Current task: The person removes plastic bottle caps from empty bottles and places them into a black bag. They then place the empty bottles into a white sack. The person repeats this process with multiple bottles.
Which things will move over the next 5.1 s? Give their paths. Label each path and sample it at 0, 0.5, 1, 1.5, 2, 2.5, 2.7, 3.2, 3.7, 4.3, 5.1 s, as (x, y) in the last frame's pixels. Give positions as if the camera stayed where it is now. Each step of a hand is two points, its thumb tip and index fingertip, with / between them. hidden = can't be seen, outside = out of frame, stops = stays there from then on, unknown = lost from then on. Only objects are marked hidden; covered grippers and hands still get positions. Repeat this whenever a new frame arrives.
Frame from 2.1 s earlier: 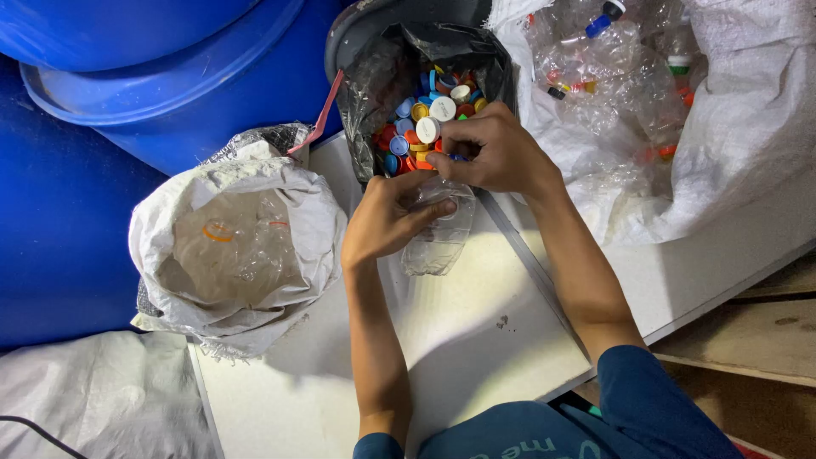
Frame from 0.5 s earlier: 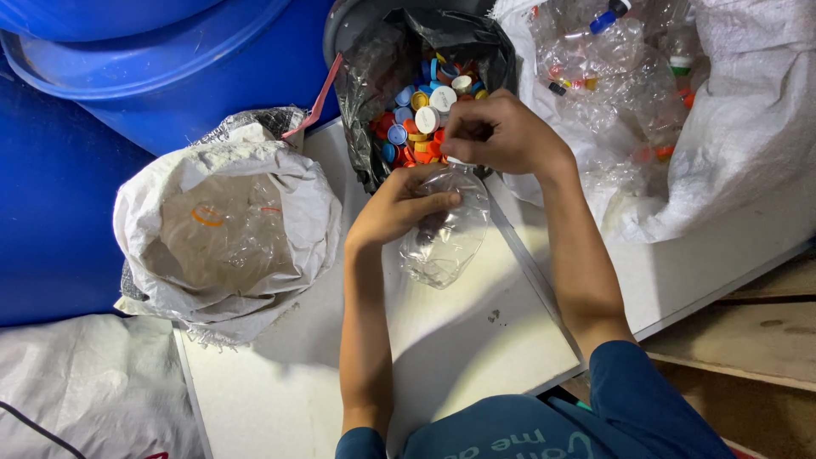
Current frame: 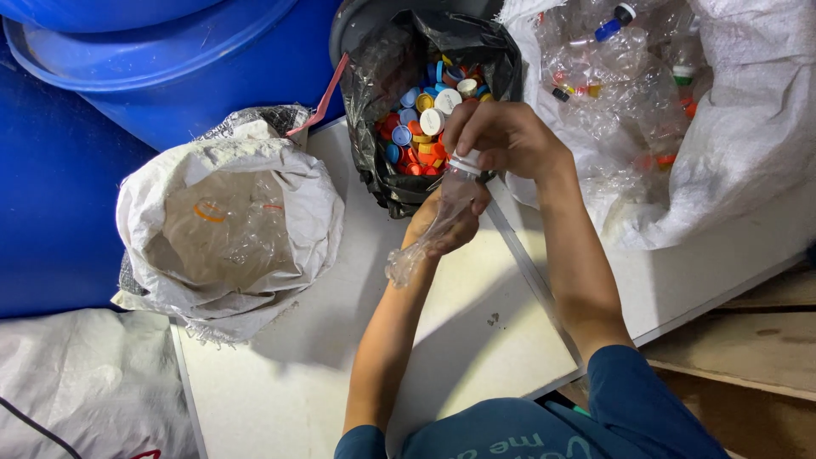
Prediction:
clear crushed plastic bottle: (436, 223) (433, 239) (403, 247) (386, 232) (387, 271) (400, 259) (400, 259) (400, 259) (392, 265) (386, 271) (378, 185)
white bottle cap: (465, 162) (467, 166) (447, 190) (429, 184) (433, 158) (444, 143) (442, 136) (468, 107) hidden hidden (447, 101)
left hand: (440, 192)/(469, 208) (450, 216)/(460, 212) (429, 226)/(439, 197) (414, 214)/(410, 184) (389, 247)/(402, 219) (397, 202)/(383, 191) (417, 154)/(402, 129) (437, 173)/(434, 147) (397, 229)/(396, 214) (396, 249)/(393, 231) (366, 177)/(350, 149)
right hand: (479, 169)/(466, 150) (472, 186)/(456, 150) (464, 210)/(462, 194) (444, 202)/(419, 175) (436, 181)/(425, 151) (442, 167)/(436, 132) (444, 161)/(433, 125) (460, 120)/(451, 89) (440, 130)/(431, 112) (428, 135)/(419, 118) (392, 189)/(401, 178)

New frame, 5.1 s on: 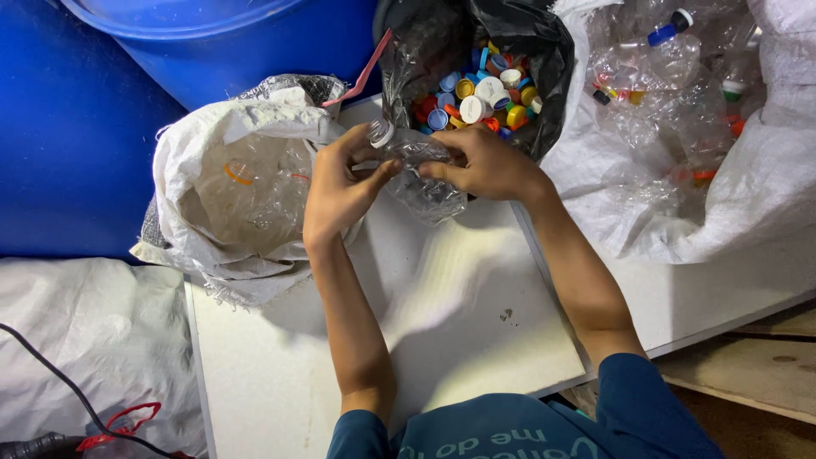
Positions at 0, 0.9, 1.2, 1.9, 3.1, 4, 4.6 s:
clear crushed plastic bottle: (418, 170) (233, 223) (220, 222) hidden hidden hidden hidden
left hand: (401, 162)/(387, 131) (174, 228)/(159, 185) (161, 236)/(151, 183) (165, 229)/(131, 185) (186, 229)/(165, 189) (626, 173)/(638, 152) (646, 188)/(657, 148)
right hand: (423, 177)/(432, 168) (292, 175)/(255, 161) (248, 187)/(199, 184) (222, 221)/(171, 193) (193, 208)/(190, 186) (699, 101)/(692, 82) (668, 109)/(704, 59)

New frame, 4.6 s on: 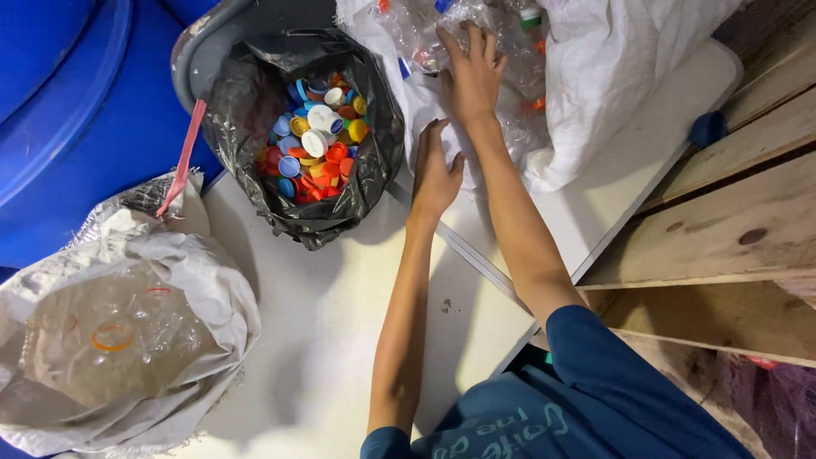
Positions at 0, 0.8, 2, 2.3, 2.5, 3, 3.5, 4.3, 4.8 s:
clear plastic bottle: hidden (307, 160) (264, 290) (263, 275) (264, 273) (269, 325) (284, 322) (292, 333) (292, 333)
dark blue bottle cap: hidden (263, 80) (314, 196) (313, 198) hidden hidden hidden (291, 162) (311, 170)
left hand: (459, 158)/(446, 122) (318, 175)/(304, 154) (302, 286)/(241, 240) (313, 282)/(237, 230) (304, 284)/(242, 246) (267, 296)/(269, 254) (291, 299)/(281, 267) (253, 248)/(248, 241) (330, 236)/(286, 204)
right hand: (445, 79)/(441, 30) (341, 152)/(331, 142) (256, 217)/(279, 213) (258, 209)/(280, 206) (272, 201)/(288, 203) (274, 228)/(288, 225) (257, 231)/(265, 223) (273, 194)/(263, 170) (302, 189)/(286, 173)

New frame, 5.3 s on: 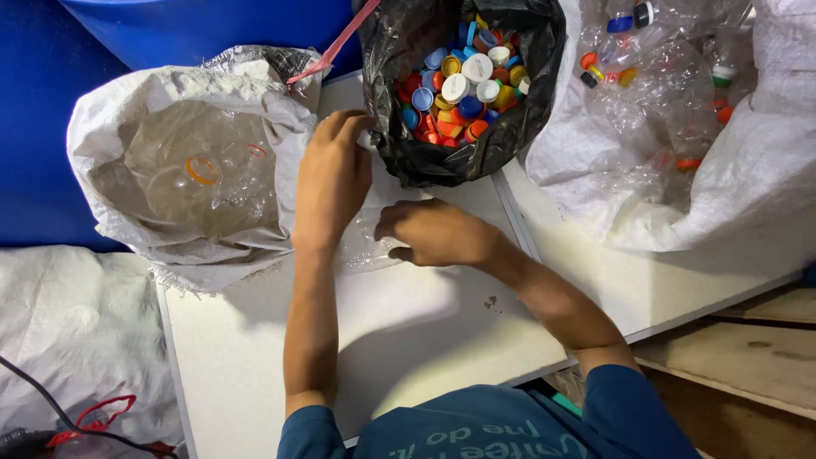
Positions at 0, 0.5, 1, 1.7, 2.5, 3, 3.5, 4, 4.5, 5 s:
clear plastic bottle: (370, 240) (347, 232) (272, 216) hidden hidden hidden hidden hidden hidden hidden
crumpled clear bottle with red neck ring: hidden hidden hidden hidden hidden hidden hidden hidden (647, 143) (540, 124)
left hand: (359, 150)/(371, 122) (199, 197)/(189, 170) (72, 183)/outside (31, 222)/outside (69, 205)/(33, 172) (87, 197)/(27, 192) (494, 195)/(495, 170) (654, 222)/(661, 177) (634, 166)/(634, 126) (508, 148)/(526, 119)
right hand: (398, 252)/(386, 234) (378, 262)/(344, 235) (319, 245)/(291, 199) (114, 187)/(91, 183) (146, 209)/(128, 174) (247, 239)/(223, 200) (650, 144)/(647, 110) (727, 176)/(709, 129) (679, 141)/(676, 108) (615, 91)/(582, 101)

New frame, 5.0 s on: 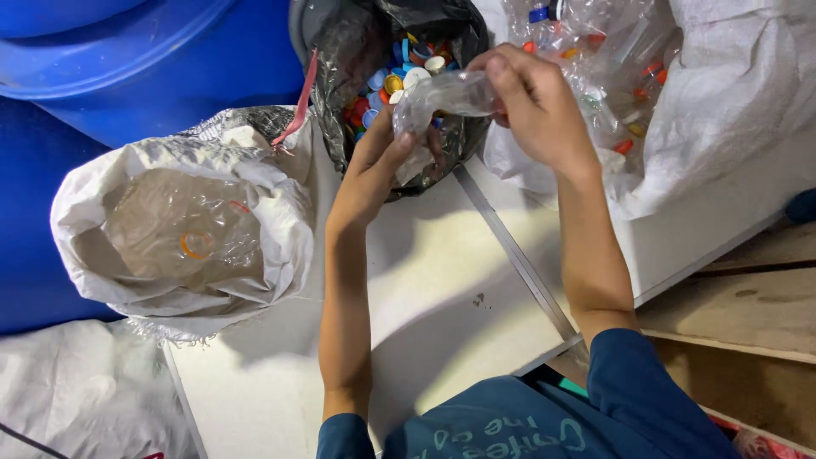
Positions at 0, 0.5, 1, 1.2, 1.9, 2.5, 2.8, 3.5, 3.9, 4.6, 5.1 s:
crumpled clear bottle with red neck ring: (436, 108) (375, 174) (369, 216) (370, 216) (360, 219) (368, 232) (349, 234) (382, 252) (386, 216) stops
red bottle cap: hidden hidden hidden hidden hidden hidden hidden (410, 108) (414, 76) (404, 98) (407, 118)
left hand: (414, 136)/(427, 107) (404, 174)/(369, 120) (390, 192)/(371, 152) (391, 196)/(380, 157) (385, 192)/(388, 161) (393, 204)/(373, 178) (379, 216)/(358, 175) (368, 241)/(355, 217) (376, 143)/(370, 122) (395, 165)/(385, 115) (382, 156)/(377, 119)
right hand: (490, 64)/(472, 79) (392, 117)/(403, 114) (395, 138)/(397, 116) (396, 143)/(399, 128) (401, 161)/(396, 146) (395, 159)/(393, 148) (377, 158)/(378, 149) (397, 122)/(395, 111) (409, 90)/(415, 75) (402, 114)/(403, 99) (403, 122)/(400, 112)

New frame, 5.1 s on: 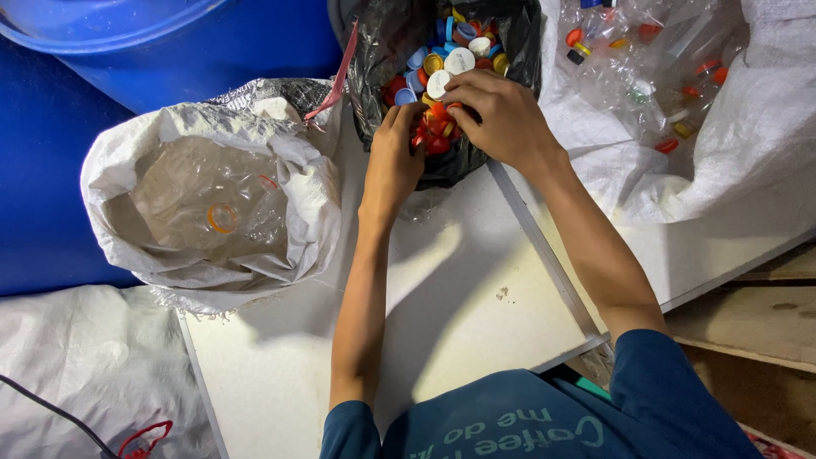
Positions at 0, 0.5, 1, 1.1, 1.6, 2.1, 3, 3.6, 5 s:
crumpled clear bottle with red neck ring: (422, 207) (413, 209) (410, 228) (403, 229) (383, 145) (408, 141) (390, 158) (216, 226) hidden
red bottle cap: (453, 107) (431, 138) (431, 138) (431, 138) hidden hidden hidden hidden hidden
left hand: (422, 143)/(423, 105) (405, 184)/(407, 168) (384, 177)/(387, 152) (378, 181)/(379, 155) (377, 132)/(349, 96) (401, 155)/(402, 103) (384, 182)/(379, 125) (89, 230)/(75, 223) (100, 262)/(40, 216)
right hand: (450, 110)/(448, 100) (426, 226)/(427, 207) (420, 234)/(407, 210) (418, 240)/(402, 214) (396, 196)/(393, 156) (407, 184)/(430, 162) (411, 140)/(398, 137) (263, 252)/(234, 226) (137, 208)/(94, 195)

